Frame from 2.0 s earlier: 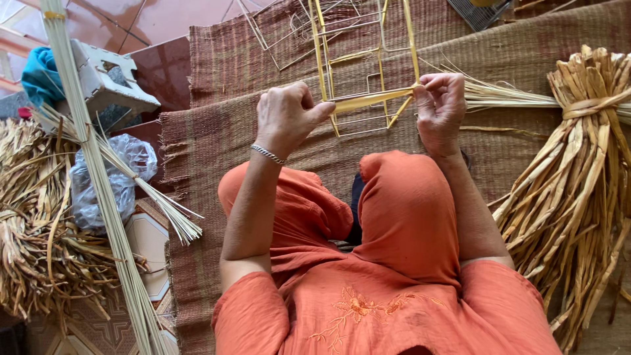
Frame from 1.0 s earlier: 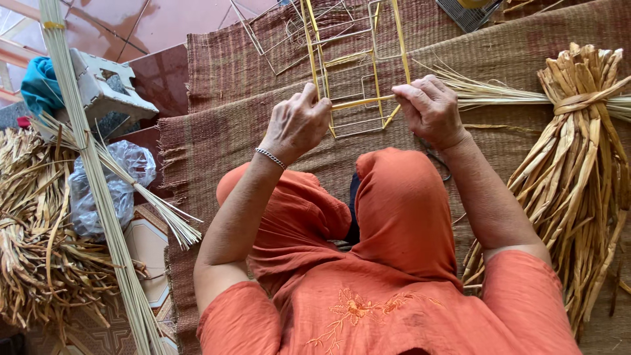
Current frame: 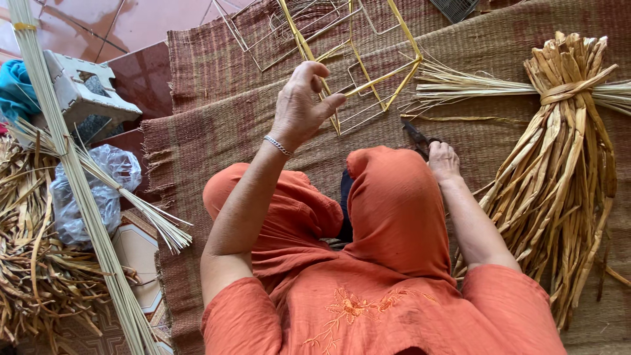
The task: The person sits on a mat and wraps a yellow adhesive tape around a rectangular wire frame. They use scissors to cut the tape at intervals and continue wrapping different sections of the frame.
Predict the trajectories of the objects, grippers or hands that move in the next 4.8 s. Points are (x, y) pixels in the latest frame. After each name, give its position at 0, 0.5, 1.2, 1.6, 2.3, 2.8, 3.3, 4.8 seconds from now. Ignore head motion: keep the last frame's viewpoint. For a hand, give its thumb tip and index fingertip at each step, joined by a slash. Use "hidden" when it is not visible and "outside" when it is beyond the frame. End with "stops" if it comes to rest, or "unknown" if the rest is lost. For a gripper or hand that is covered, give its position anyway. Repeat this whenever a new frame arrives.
yellow-taped wire frame: (355, 59) (363, 62) (358, 64) (358, 63) (358, 58) (365, 63) (286, 55) (286, 55)
roll of yellow tape: (298, 120) (320, 118) (314, 127) (319, 132) (322, 137) (312, 114) (299, 87) (310, 124)
black scissors: (420, 141) (466, 109) (326, 142) (321, 134) (344, 144) (531, 78) (454, 141) hidden
left hand: (342, 96)/(325, 77) (333, 101)/(333, 96) (329, 102)/(326, 103) (332, 105)/(328, 106) (337, 108)/(333, 110) (351, 106)/(345, 107) (312, 40)/(311, 40) (314, 106)/(313, 97)
right hand: (428, 153)/(431, 143) (472, 119)/(483, 99) (370, 138)/(357, 139) (360, 138)/(351, 132) (359, 128)/(353, 136) (512, 70)/(513, 69) (435, 142)/(446, 122) (326, 101)/(323, 92)

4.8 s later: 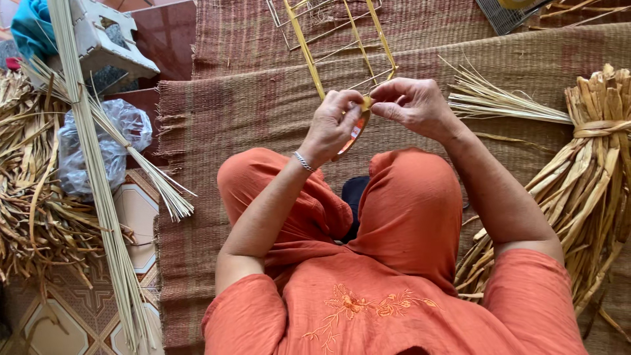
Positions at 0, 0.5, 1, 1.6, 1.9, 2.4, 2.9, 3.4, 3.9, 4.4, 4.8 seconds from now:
roll of yellow tape: (353, 128) (375, 125) (359, 105) (341, 108) (327, 112) (308, 117) (292, 121) (302, 125) (313, 128) (312, 125) (311, 123)
black scissors: hidden (497, 169) (497, 169) (497, 169) (497, 169) (497, 169) (497, 169) (497, 169) (477, 168) (436, 137) (321, 116)
left hand: (360, 109)/(361, 100) (378, 142)/(366, 107) (363, 106)/(361, 99) (347, 103)/(347, 99) (325, 103)/(310, 106) (324, 101)/(317, 92) (330, 100)/(330, 98) (330, 98)/(321, 77) (327, 101)/(324, 104) (322, 97)/(321, 99) (319, 96)/(319, 98)
right hand: (376, 108)/(373, 97) (400, 100)/(402, 102) (398, 68)/(406, 74) (395, 68)/(405, 53) (392, 66)/(403, 57) (388, 68)/(386, 64) (400, 72)/(393, 61) (448, 165)/(459, 158) (467, 177)/(486, 168) (450, 149)/(460, 133) (364, 125)/(353, 117)

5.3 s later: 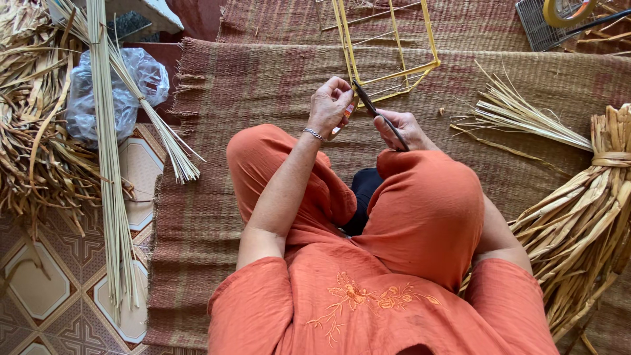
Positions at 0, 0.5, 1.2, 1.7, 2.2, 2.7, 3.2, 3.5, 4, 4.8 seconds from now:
yellow-taped wire frame: (386, 49) (385, 29) (385, 29) (385, 29) (385, 29) (385, 29) (385, 29) (379, 5) (378, 13) (382, 7)
roll of yellow tape: (341, 116) (330, 106) (339, 39) (355, 11) outside outside outside (315, 15) (303, 22) (287, 30)
black scissors: (380, 116) (462, 135) (488, 205) hidden hidden hidden hidden hidden hidden hidden
left hand: (352, 92)/(351, 94) (336, 80)/(335, 81) (343, 25)/(345, 23) outside outside outside outside outside (331, 9)/(309, 8) (345, 4)/(337, 6)
right hand: (377, 119)/(368, 117) (443, 144)/(457, 125) (466, 71)/(463, 61) outside outside outside outside outside outside outside

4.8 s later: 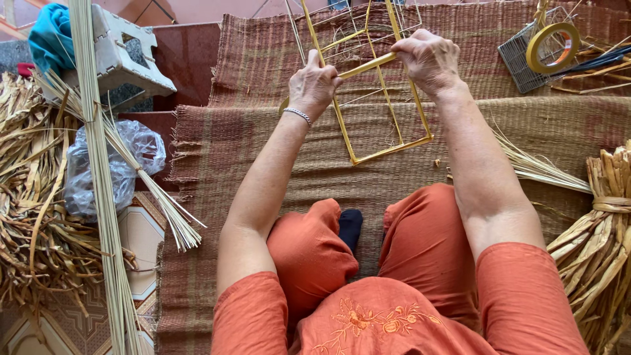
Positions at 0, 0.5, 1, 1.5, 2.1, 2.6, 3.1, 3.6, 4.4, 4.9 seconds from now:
yellow-taped wire frame: (370, 79) (367, 79) (365, 80) (351, 89) (359, 87) (358, 94) (360, 93) (357, 97) (362, 90) (344, 78)
roll of yellow tape: (288, 104) (285, 104) (307, 100) (332, 89) (367, 95) (296, 115) (268, 123) (278, 123) (295, 115) (305, 67)
left hand: (337, 80)/(330, 81) (338, 78)/(328, 67) (296, 97)/(300, 95) (317, 62)/(326, 85) (369, 85)/(371, 86) (312, 95)/(297, 104) (311, 103)/(293, 99) (315, 106)/(310, 108) (303, 123)/(293, 92) (297, 73)/(302, 71)
right hand: (397, 53)/(395, 53) (395, 48)/(386, 47) (329, 81)/(333, 83) (373, 42)/(375, 46) (405, 65)/(407, 69) (399, 68)/(405, 71) (401, 66)/(407, 65) (398, 76)/(399, 79) (312, 111)/(316, 108) (347, 48)/(346, 55)

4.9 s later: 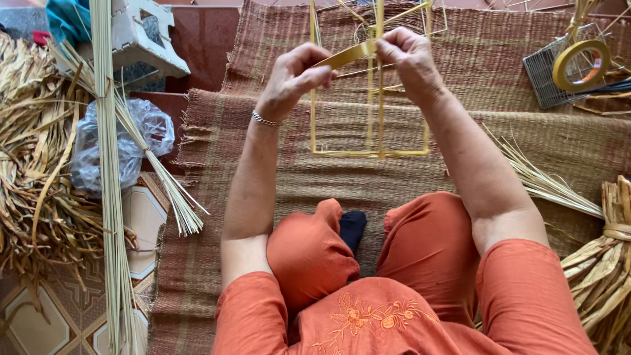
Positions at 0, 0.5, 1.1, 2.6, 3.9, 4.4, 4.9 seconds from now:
yellow-taped wire frame: (370, 77) (377, 75) (380, 73) (396, 84) (396, 82) (393, 74) (390, 71)
roll of yellow tape: (333, 63) (368, 57) (282, 72) (336, 88) (332, 90) (326, 92) (325, 90)
black scissors: hidden hidden hidden hidden (473, 239) (422, 132) (367, 99)
left hand: (325, 69)/(330, 67) (379, 31)/(376, 41) (343, 55)/(324, 45) (348, 51)/(341, 29) (349, 62)/(345, 64) (338, 66)/(340, 63) (343, 63)/(341, 61)
right hand: (379, 46)/(377, 53) (419, 53)/(417, 57) (419, 52)/(430, 37) (520, 76)/(517, 74) (468, 243)/(490, 235) (434, 116)/(406, 121) (364, 66)/(363, 102)

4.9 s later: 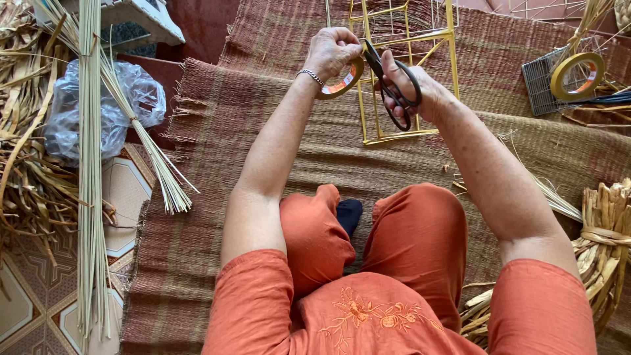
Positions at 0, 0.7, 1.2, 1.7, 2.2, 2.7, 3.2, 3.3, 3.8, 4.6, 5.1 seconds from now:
yellow-taped wire frame: (406, 61) (406, 73) (406, 73) (406, 73) (377, 71) (240, 70) (193, 79) (191, 75) (200, 81) stops
roll of yellow tape: (339, 76) (334, 73) (354, 99) (386, 132) (300, 132) (226, 127) (174, 172) (173, 177) (156, 180) (220, 136) (311, 172)
black scissors: (390, 85) (447, 99) (447, 210) (474, 234) stops
bare wire frame: (394, 18) (394, 18) (394, 18) (394, 18) (394, 18) (394, 18) (394, 18) (394, 18) (368, 8) (405, 75) (427, 134)
left hand: (360, 49)/(358, 47) (344, 49)/(343, 48) (369, 66)/(371, 63) (412, 107)/(411, 104) (324, 114)/(322, 111) (222, 108)/(221, 105) (167, 158)/(164, 157) (165, 163)/(162, 161) (144, 165)/(142, 162) (196, 123)/(196, 121) (311, 152)/(311, 148)
right hand: (386, 52)/(379, 90) (441, 103)/(432, 85) (439, 222)/(455, 204) (467, 119)/(476, 110) (422, 73)/(413, 79) (276, 66)/(268, 71) (311, 72)/(314, 72) (330, 60)/(332, 51) (370, 43)/(370, 38) (407, 34)/(411, 40) (460, 71)/(463, 64)

